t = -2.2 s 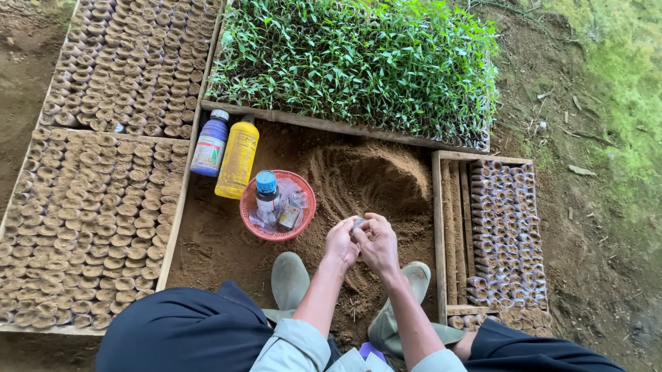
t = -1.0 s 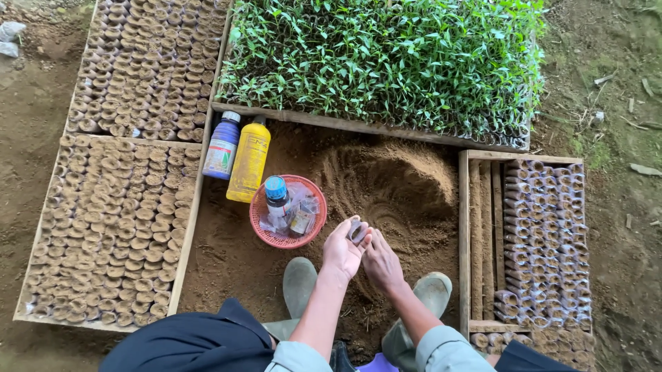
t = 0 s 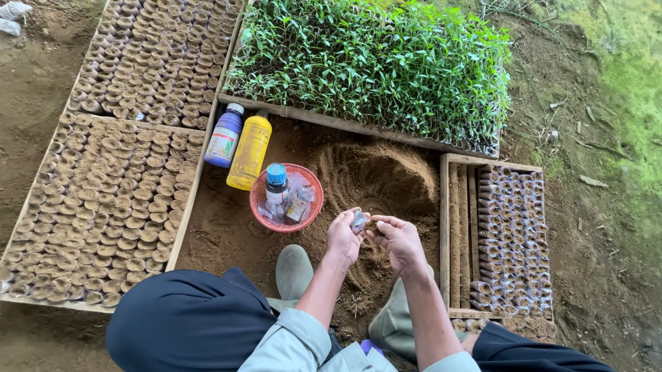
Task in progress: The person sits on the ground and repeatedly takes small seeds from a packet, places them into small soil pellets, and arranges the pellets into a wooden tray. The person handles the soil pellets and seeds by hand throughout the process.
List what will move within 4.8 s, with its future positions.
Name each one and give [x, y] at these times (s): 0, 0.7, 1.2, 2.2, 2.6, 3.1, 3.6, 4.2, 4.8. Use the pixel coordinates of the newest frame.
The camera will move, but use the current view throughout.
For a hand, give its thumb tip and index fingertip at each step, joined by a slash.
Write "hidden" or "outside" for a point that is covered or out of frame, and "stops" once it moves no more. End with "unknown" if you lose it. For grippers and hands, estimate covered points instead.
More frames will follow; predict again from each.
small soil-filled plastic seedling bag: [359, 221] [361, 219] [364, 217] [361, 230] [358, 233] [352, 233] [352, 226] [353, 227] [364, 224]
left hand: [348, 212]/[355, 208] [349, 210]/[355, 204] [352, 210]/[357, 204] [350, 218]/[362, 218] [346, 217]/[358, 219] [341, 219]/[351, 221] [340, 212]/[351, 212] [344, 211]/[355, 212] [353, 209]/[362, 210]
right hand: [379, 223]/[374, 216] [378, 218]/[373, 213] [372, 223]/[373, 214] [364, 239]/[365, 236] [383, 229]/[386, 219] [347, 261]/[370, 241] [354, 209]/[369, 195] [359, 247]/[354, 236] [394, 227]/[393, 222]

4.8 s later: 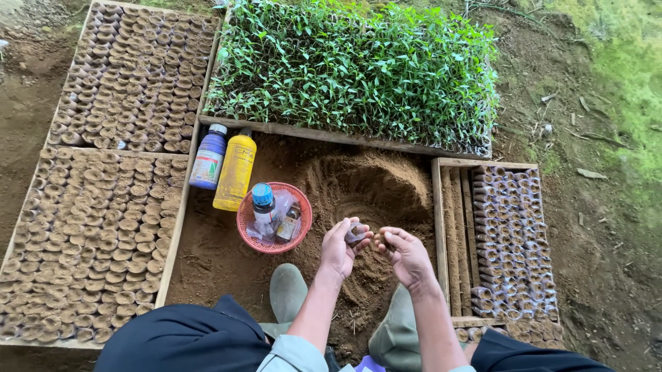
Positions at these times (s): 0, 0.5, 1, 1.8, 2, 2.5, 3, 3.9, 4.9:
small soil-filled plastic seedling bag: [356, 232] [357, 236] [360, 234] [361, 234] [359, 234] [354, 238] [367, 236] [343, 236] [337, 238]
left hand: [344, 218]/[354, 218] [349, 219]/[358, 220] [351, 217]/[360, 218] [353, 218]/[364, 218] [351, 218]/[361, 218] [344, 219]/[358, 221] [349, 229]/[359, 237] [334, 229]/[346, 225] [325, 228]/[338, 226]
right hand: [387, 234]/[385, 229] [372, 234]/[368, 226] [378, 238]/[368, 227] [365, 231]/[370, 233] [368, 226]/[369, 227] [360, 239]/[361, 235] [369, 238]/[371, 239] [344, 276]/[355, 251] [352, 256]/[359, 258]

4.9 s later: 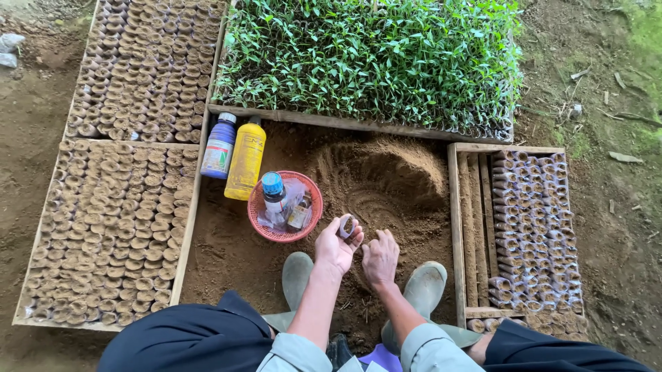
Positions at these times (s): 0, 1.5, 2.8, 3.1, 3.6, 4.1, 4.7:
small soil-filled plastic seedling bag: [346, 226] [353, 229] [354, 231] [353, 230] [355, 227] [362, 233] [366, 245]
left hand: [334, 217]/[347, 215] [341, 212]/[352, 212] [344, 214]/[353, 214] [343, 215]/[353, 215] [344, 213]/[356, 214] [353, 218]/[364, 217] [359, 226]/[369, 223]
right hand: [363, 245]/[370, 247] [368, 222]/[364, 218] [375, 236]/[363, 222] [376, 240]/[359, 224] [361, 236]/[362, 231] [366, 237]/[366, 235] [377, 230]/[374, 231]

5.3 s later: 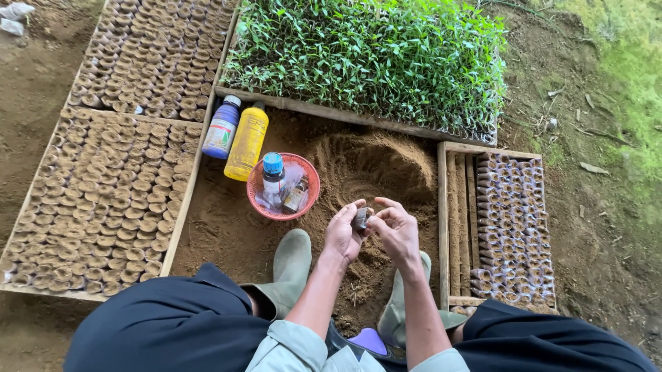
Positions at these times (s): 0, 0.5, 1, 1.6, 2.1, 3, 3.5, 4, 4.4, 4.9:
left hand: [351, 204]/[360, 201] [357, 203]/[363, 201] [363, 204]/[373, 206] [354, 198]/[369, 203] stops
right hand: [372, 222]/[373, 223] [371, 220]/[375, 222] [367, 221]/[371, 219] [385, 211]/[387, 215] [362, 254]/[367, 241] [386, 227]/[385, 224] [388, 209]/[384, 205] [378, 209]/[372, 199] [365, 224]/[366, 219] [368, 221]/[372, 219]

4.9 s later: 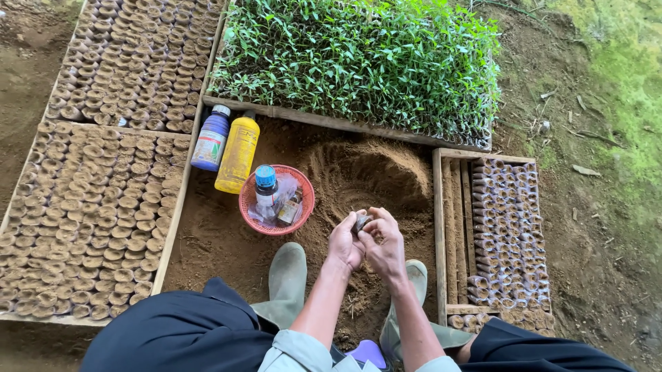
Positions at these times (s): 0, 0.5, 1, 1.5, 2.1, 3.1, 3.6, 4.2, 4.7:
small soil-filled plastic seedling bag: [361, 224] [363, 224] [361, 226] [366, 224] [369, 232] [376, 244] [390, 246] [468, 269] [477, 275]
left hand: [352, 212]/[362, 211] [353, 213]/[363, 211] [354, 212]/[363, 210] [360, 216]/[367, 213] [362, 221]/[369, 217] [372, 228]/[379, 228] [387, 231]/[392, 236] [415, 236]/[415, 232] [430, 252]/[431, 245]
right hand: [360, 235]/[364, 233] [362, 237]/[367, 236] [361, 234]/[368, 236] [365, 234]/[369, 235] [368, 239]/[374, 241] [380, 240]/[379, 237] [394, 246]/[392, 239] [470, 275]/[471, 270] [479, 278]/[476, 273]

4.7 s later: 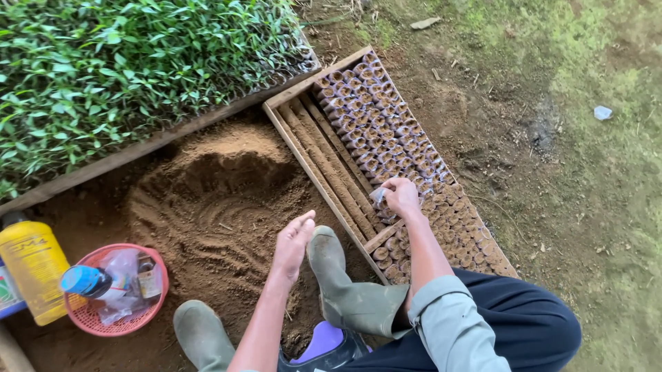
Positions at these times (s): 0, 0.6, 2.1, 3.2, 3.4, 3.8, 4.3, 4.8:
small empty clear plastic bag: hidden hidden hidden [148, 250] [175, 247] [221, 246] [239, 244] [246, 248]
left hand: [311, 222]/[312, 211] [383, 231]/[375, 219] [232, 255]/[238, 254] [216, 256]/[224, 251] [198, 249]/[205, 250] [192, 239]/[222, 234] [227, 231]/[235, 232] [229, 237]/[238, 238]
right hand: [384, 193]/[380, 190] [382, 196]/[377, 193] [243, 250]/[251, 251] [156, 249]/[153, 247] [186, 247]/[184, 246] [228, 248]/[226, 248] [231, 245]/[234, 242] [242, 247]/[246, 243]

